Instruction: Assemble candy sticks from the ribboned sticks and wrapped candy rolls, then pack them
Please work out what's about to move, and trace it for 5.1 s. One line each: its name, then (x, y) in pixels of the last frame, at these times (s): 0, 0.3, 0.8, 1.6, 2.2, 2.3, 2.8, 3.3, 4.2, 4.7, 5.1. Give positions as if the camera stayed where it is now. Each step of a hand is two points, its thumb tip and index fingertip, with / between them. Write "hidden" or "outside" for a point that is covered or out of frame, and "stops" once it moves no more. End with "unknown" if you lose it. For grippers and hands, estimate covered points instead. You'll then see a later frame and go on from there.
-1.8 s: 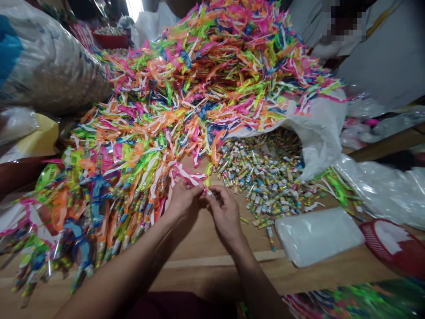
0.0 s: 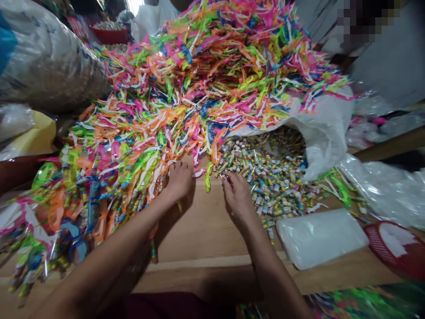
pink ribboned stick: (198, 174) (204, 188) (187, 175) (190, 178) hidden hidden hidden hidden hidden hidden hidden
yellow ribboned stick: (209, 175) (209, 175) (209, 175) (209, 175) (209, 175) (209, 175) (210, 176) (194, 172) (175, 159) hidden hidden
wrapped candy roll: (223, 176) (216, 183) (209, 185) (206, 193) hidden hidden hidden hidden hidden hidden hidden
wrapped candy roll: hidden hidden hidden hidden (224, 178) (223, 178) (220, 189) (211, 187) (191, 181) hidden hidden
left hand: (187, 176)/(191, 174) (197, 190)/(201, 190) (207, 181)/(201, 183) (209, 183)/(200, 188) unknown
right hand: (225, 180)/(220, 173) (215, 185)/(213, 180) (208, 187)/(206, 181) (201, 196)/(205, 190) (229, 185)/(221, 185) (230, 187)/(220, 186) (221, 192)/(217, 192) unknown

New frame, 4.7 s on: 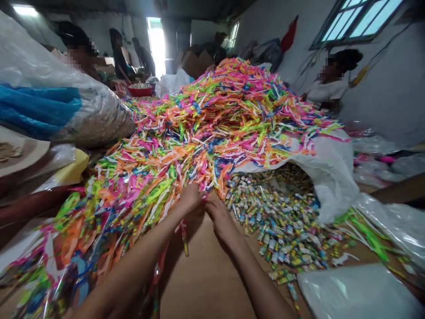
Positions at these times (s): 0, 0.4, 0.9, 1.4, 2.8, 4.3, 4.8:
pink ribboned stick: hidden (203, 196) (202, 206) (200, 212) hidden hidden hidden
orange ribboned stick: hidden hidden hidden hidden (202, 170) (201, 209) (204, 212)
wrapped candy roll: hidden hidden hidden hidden (236, 219) (219, 228) (219, 232)
left hand: (203, 192)/(200, 194) (198, 208)/(201, 206) (208, 220)/(203, 214) (217, 222)/(209, 223) (201, 188)/(205, 183) (222, 218)/(212, 217) (228, 228)/(217, 225)
right hand: (210, 210)/(201, 211) (215, 231)/(211, 231) (215, 232)/(214, 228) (214, 231)/(213, 226) (239, 224)/(231, 218) (218, 232)/(216, 225) (216, 233)/(217, 227)

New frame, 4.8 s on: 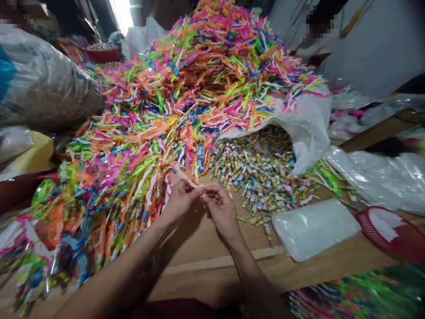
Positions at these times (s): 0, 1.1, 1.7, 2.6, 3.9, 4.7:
yellow ribboned stick: hidden (194, 178) (190, 180) (162, 164) hidden hidden
orange ribboned stick: hidden hidden hidden (195, 165) (197, 178) (188, 180)
wrapped candy roll: hidden (215, 195) (208, 195) (180, 201) hidden hidden
wrapped candy roll: hidden hidden hidden hidden (222, 186) (214, 194)
left hand: (211, 189)/(201, 189) (202, 188)/(195, 189) (207, 187)/(198, 190) (176, 182)/(166, 177) (201, 196)/(199, 195) (206, 187)/(198, 188)
right hand: (201, 195)/(202, 190) (216, 198)/(212, 193) (210, 197)/(207, 193) (203, 205)/(202, 192) (214, 186)/(216, 179) (214, 197)/(209, 188)

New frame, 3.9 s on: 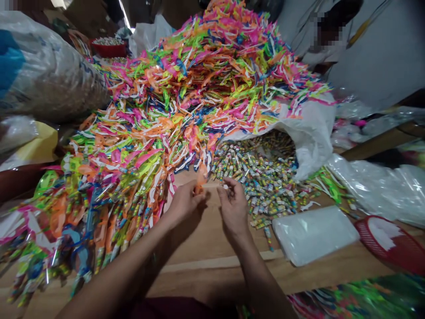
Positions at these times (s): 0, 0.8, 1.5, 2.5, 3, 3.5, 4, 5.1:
blue ribboned stick: hidden (209, 165) (209, 165) (204, 166) (204, 190) (191, 182) (192, 184) (151, 166)
wrapped candy roll: (226, 187) (218, 195) (212, 199) hidden hidden hidden hidden hidden
wrapped candy roll: hidden hidden hidden (229, 214) (219, 195) (211, 195) (208, 196) hidden
left hand: (204, 196)/(202, 195) (211, 187)/(202, 188) (216, 192)/(208, 196) (207, 175)/(203, 173) (201, 189)/(197, 192) (208, 188)/(201, 192) (208, 185)/(199, 190) (158, 150)/(149, 145)
right hand: (219, 187)/(220, 180) (218, 197)/(213, 188) (208, 201)/(211, 195) (230, 212)/(225, 211) (219, 195)/(217, 191) (210, 196)/(209, 192) (210, 198)/(206, 193) (231, 183)/(226, 184)

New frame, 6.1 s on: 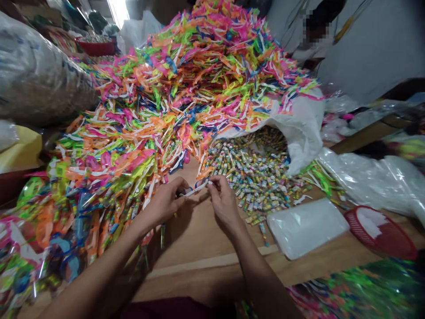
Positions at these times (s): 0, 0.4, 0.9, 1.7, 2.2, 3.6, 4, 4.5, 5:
blue ribboned stick: (193, 190) (180, 184) (182, 183) (156, 193) (156, 193) (156, 193) hidden hidden hidden
orange ribboned stick: hidden hidden hidden (202, 164) (202, 164) (202, 164) (200, 167) (189, 172) (189, 175)
wrapped candy roll: (210, 183) (202, 189) (202, 194) hidden hidden hidden hidden hidden hidden
wrapped candy roll: hidden hidden hidden (223, 182) (212, 188) hidden hidden hidden hidden
wrapped candy roll: hidden hidden hidden hidden hidden hidden (211, 179) (210, 186) (206, 188)
left hand: (185, 196)/(187, 191) (203, 183)/(198, 185) (199, 185)/(191, 198) (160, 160)/(149, 153) (202, 186)/(197, 186) (158, 160)/(148, 145) (198, 179)/(196, 176) (206, 178)/(196, 178) (207, 179)/(197, 182)
right hand: (211, 183)/(209, 180) (202, 190)/(201, 187) (202, 195)/(201, 194) (226, 183)/(218, 181) (213, 189)/(209, 188) (216, 175)/(207, 173) (217, 185)/(206, 184) (211, 188)/(205, 184) (207, 190)/(204, 184)

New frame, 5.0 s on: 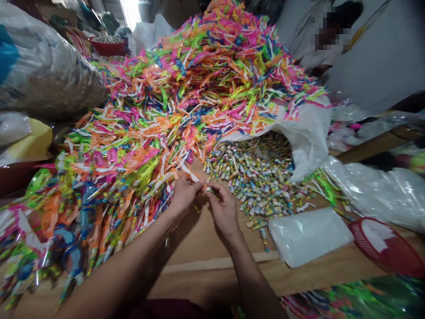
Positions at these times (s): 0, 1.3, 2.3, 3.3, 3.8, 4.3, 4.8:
orange ribboned stick: (193, 175) (189, 191) stops
blue ribboned stick: hidden hidden (210, 181) (186, 182) (188, 184) hidden hidden
wrapped candy roll: (208, 189) (197, 209) stops
wrapped candy roll: hidden (206, 173) (224, 179) (205, 196) (205, 201) hidden hidden
left hand: (210, 180)/(201, 183) (176, 157)/(176, 159) (205, 187)/(210, 182) (208, 190)/(200, 192) (216, 202)/(203, 200) (152, 149)/(141, 136) (184, 159)/(185, 156)
right hand: (209, 191)/(207, 185) (211, 181)/(203, 181) (223, 181)/(224, 177) (205, 198)/(203, 191) (200, 205)/(202, 194) (222, 196)/(216, 194) (222, 193)/(221, 187)

